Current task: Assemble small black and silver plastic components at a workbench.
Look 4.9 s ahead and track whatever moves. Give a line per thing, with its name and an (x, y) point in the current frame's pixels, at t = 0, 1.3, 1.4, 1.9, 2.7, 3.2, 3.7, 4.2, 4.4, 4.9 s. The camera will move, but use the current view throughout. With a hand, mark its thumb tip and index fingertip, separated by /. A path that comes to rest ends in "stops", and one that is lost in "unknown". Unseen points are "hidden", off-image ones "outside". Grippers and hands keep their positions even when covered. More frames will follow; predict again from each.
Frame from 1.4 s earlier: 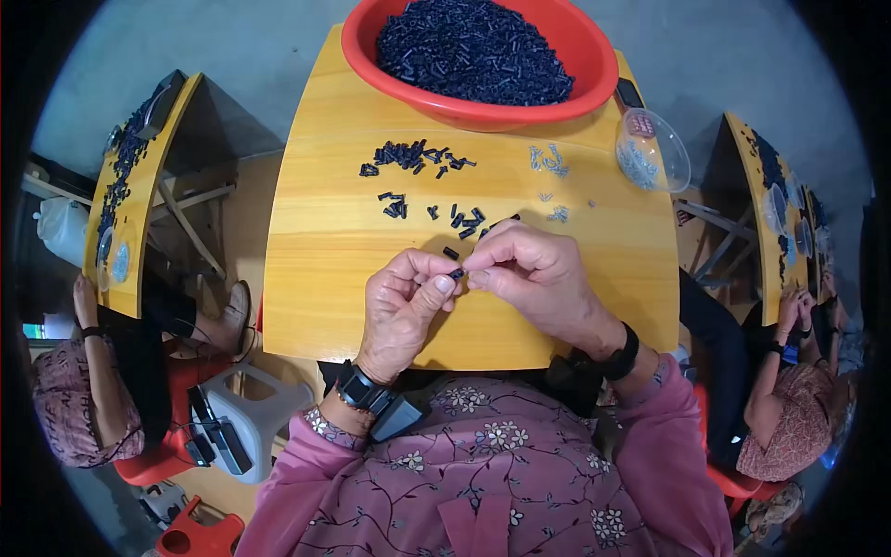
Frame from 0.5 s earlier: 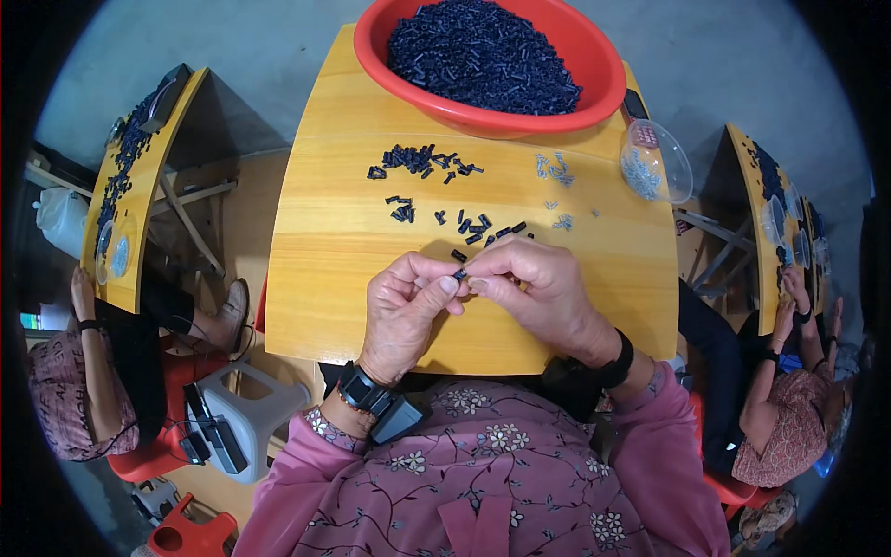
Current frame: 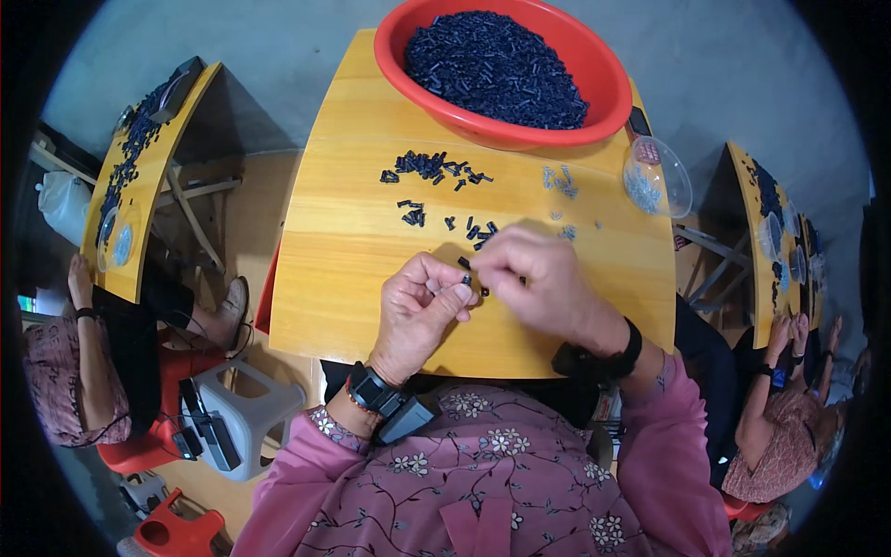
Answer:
black plastic pin: (450, 223) hidden hidden (460, 270) (469, 270) stops
right hand: (490, 279)/(481, 276) (472, 233)/(467, 230) (466, 224)/(465, 221) (474, 272)/(469, 264) (492, 267)/(481, 260) (484, 262)/(476, 258) (480, 261)/(476, 262) (477, 268)/(480, 267) (475, 272)/(479, 268) (478, 261)/(479, 262)

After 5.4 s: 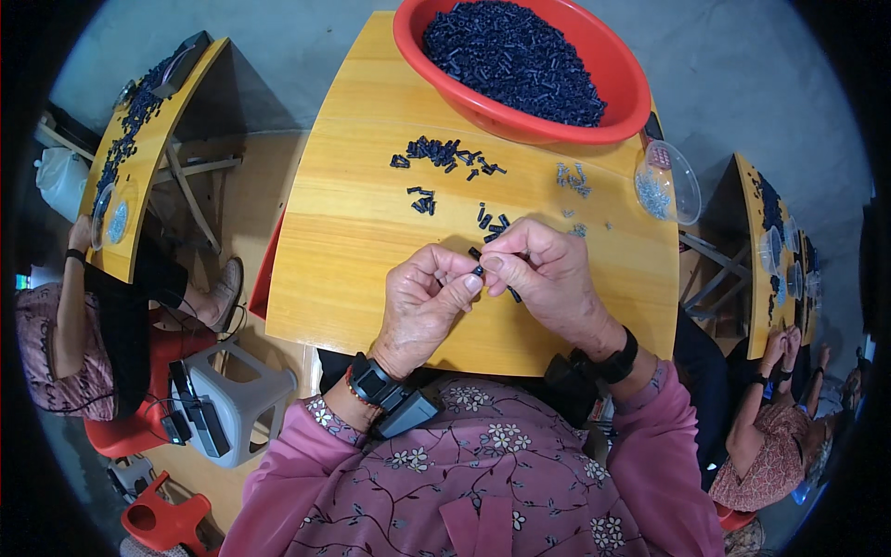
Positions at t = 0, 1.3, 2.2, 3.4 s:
right hand: (490, 258)/(491, 260) (486, 266)/(488, 268) (469, 294)/(466, 252) (472, 296)/(485, 278)

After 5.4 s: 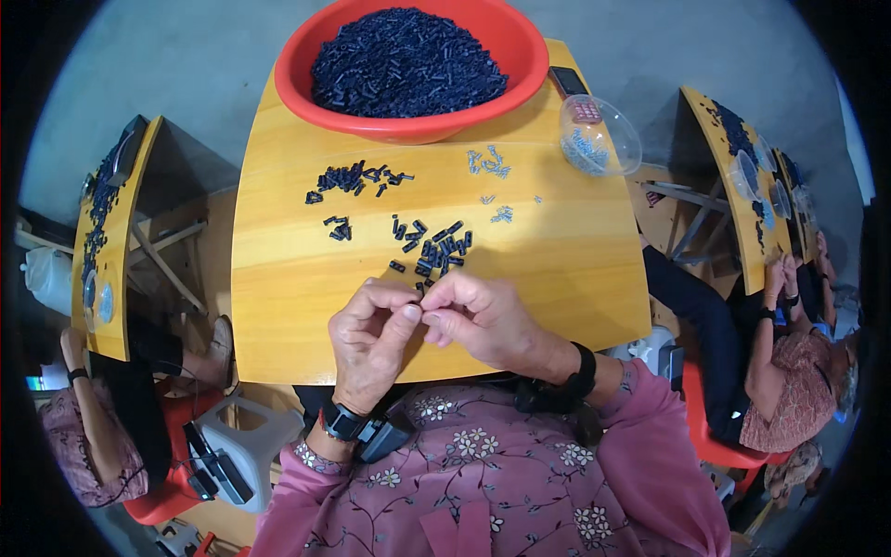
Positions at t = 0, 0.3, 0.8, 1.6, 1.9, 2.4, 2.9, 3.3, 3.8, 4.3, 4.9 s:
black plastic housing: (416, 304) (361, 292) (340, 281) (345, 285) (344, 285) (345, 285) (347, 285) (347, 285) (347, 286) (345, 285) (370, 286)
tiny silver spring: hidden hidden hidden hidden hidden hidden hidden hidden (509, 251) (507, 267) (447, 284)
left hand: (415, 309)/(412, 304) (362, 295)/(357, 291) (338, 285)/(336, 277) (351, 289)/(340, 284) stops
right hand: (433, 314)/(428, 309) (453, 303)/(447, 292) (437, 193)/(431, 180) (510, 224)/(516, 221) (518, 223)/(512, 215) (520, 230)/(510, 221) (535, 219)/(527, 209) (524, 221)/(517, 212) (528, 224)/(521, 215) (523, 272)/(520, 267) (458, 284)/(452, 276)

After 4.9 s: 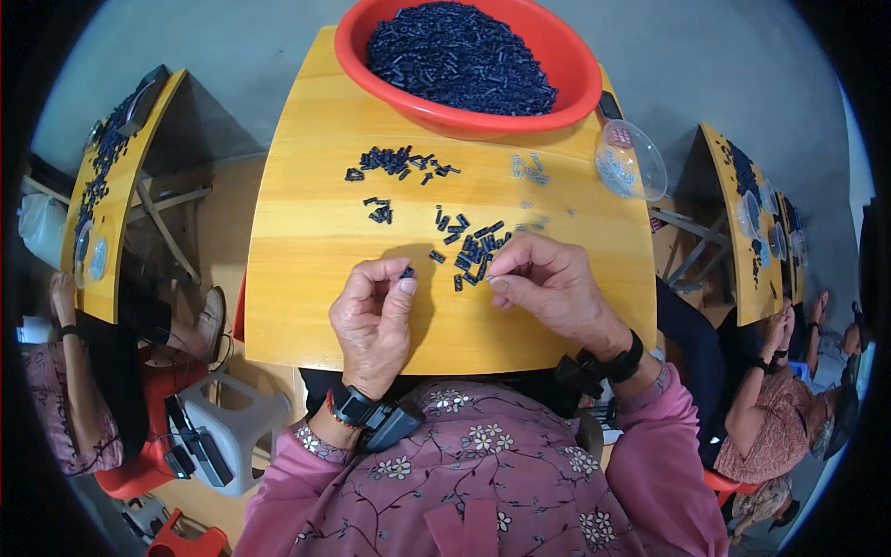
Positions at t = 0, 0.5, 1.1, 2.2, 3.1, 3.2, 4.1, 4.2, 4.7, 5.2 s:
black plastic housing: (408, 273) (415, 274) (416, 273) (418, 277) (411, 281) (411, 281) (390, 262) (390, 262) (393, 265) (399, 264)
black plastic pin: hidden hidden hidden hidden hidden hidden hidden hidden (402, 219) (406, 249)
tiny silver spring: (489, 280) (452, 278) (427, 264) hidden hidden hidden hidden hidden hidden hidden
left hand: (409, 282)/(401, 265) (417, 281)/(410, 270) (418, 282)/(409, 270) (419, 285)/(408, 285) (410, 284)/(402, 286) (410, 284)/(403, 286) (394, 268)/(384, 257) (394, 265)/(384, 254) (399, 269)/(387, 257) (399, 272)/(395, 263)
right hand: (499, 282)/(494, 273) (471, 276)/(459, 273) (440, 267)/(431, 261) (430, 274)/(422, 268) (426, 284)/(416, 281) (427, 282)/(417, 280) (399, 215)/(405, 213) (404, 216)/(408, 215) (415, 222)/(406, 211) (416, 252)/(407, 242)

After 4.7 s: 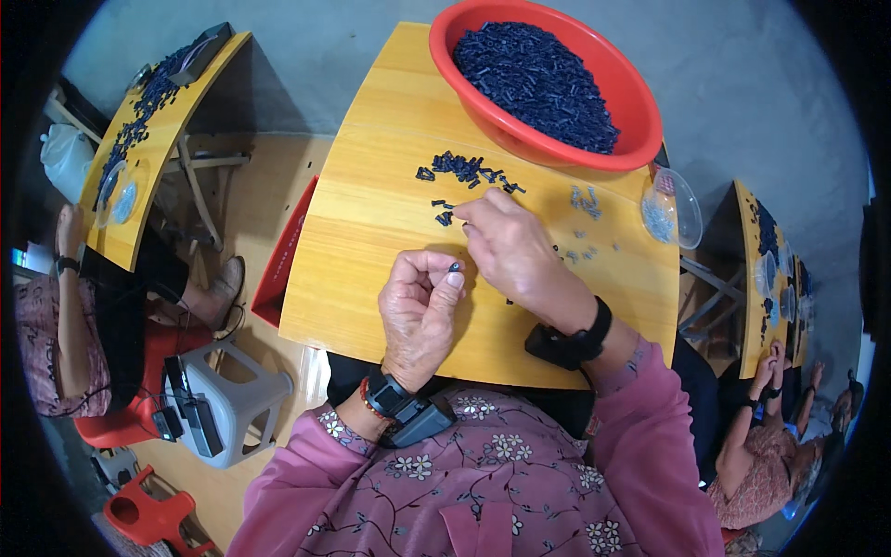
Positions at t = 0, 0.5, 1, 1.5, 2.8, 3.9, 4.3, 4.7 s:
black plastic pin: (465, 226) (471, 255) (469, 260) (470, 260) (468, 265) (468, 263) (467, 262) hidden
left hand: (459, 273)/(449, 259) (458, 275)/(455, 266) (458, 272)/(459, 266) (459, 274)/(459, 266) (460, 276)/(456, 274) (457, 278)/(454, 280) (457, 272)/(458, 271) (455, 272)/(459, 269)
right hand: (477, 231)/(471, 218) (480, 259)/(472, 248) (482, 262)/(475, 253) (482, 260)/(476, 251) (479, 268)/(475, 257) (469, 276)/(467, 272) (484, 275)/(476, 246) (466, 292)/(463, 259)

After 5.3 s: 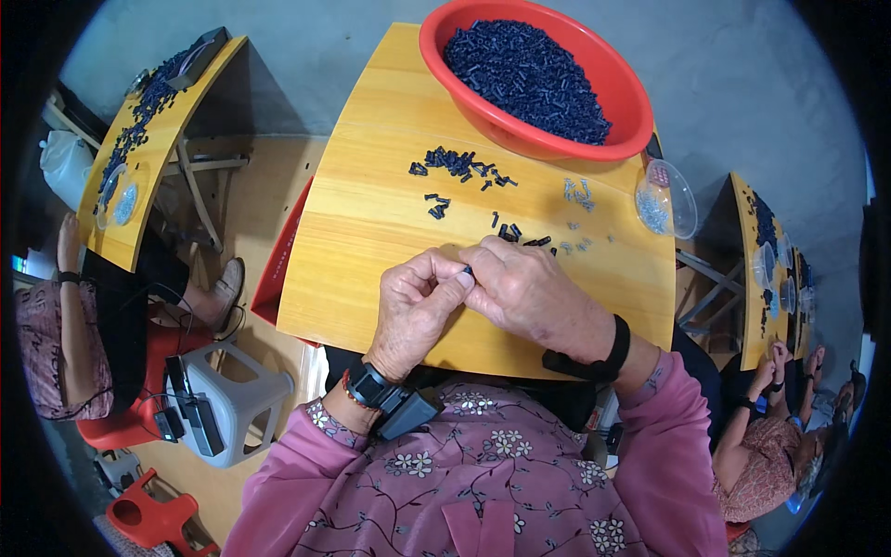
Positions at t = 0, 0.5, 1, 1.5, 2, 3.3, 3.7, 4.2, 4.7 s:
black plastic housing: (468, 270) (420, 250) (371, 230) hidden hidden hidden hidden hidden hidden
black plastic housing: (503, 287) (503, 287) (503, 287) (503, 287) (503, 287) hidden hidden hidden (455, 261)
left hand: (466, 280)/(469, 280) (466, 279)/(466, 285) (374, 238)/(365, 227) (260, 259)/(245, 247) (478, 280)/(480, 264) (487, 293)/(485, 279) (488, 300)/(486, 287) (484, 295)/(480, 285) (450, 267)/(449, 255)
right hand: (470, 291)/(474, 267) (467, 293)/(483, 282) (550, 312)/(556, 294) (539, 308)/(540, 293) (591, 280)/(592, 271) (589, 262)/(583, 252) (591, 275)/(588, 268) (584, 271)/(585, 269) (539, 258)/(529, 254)

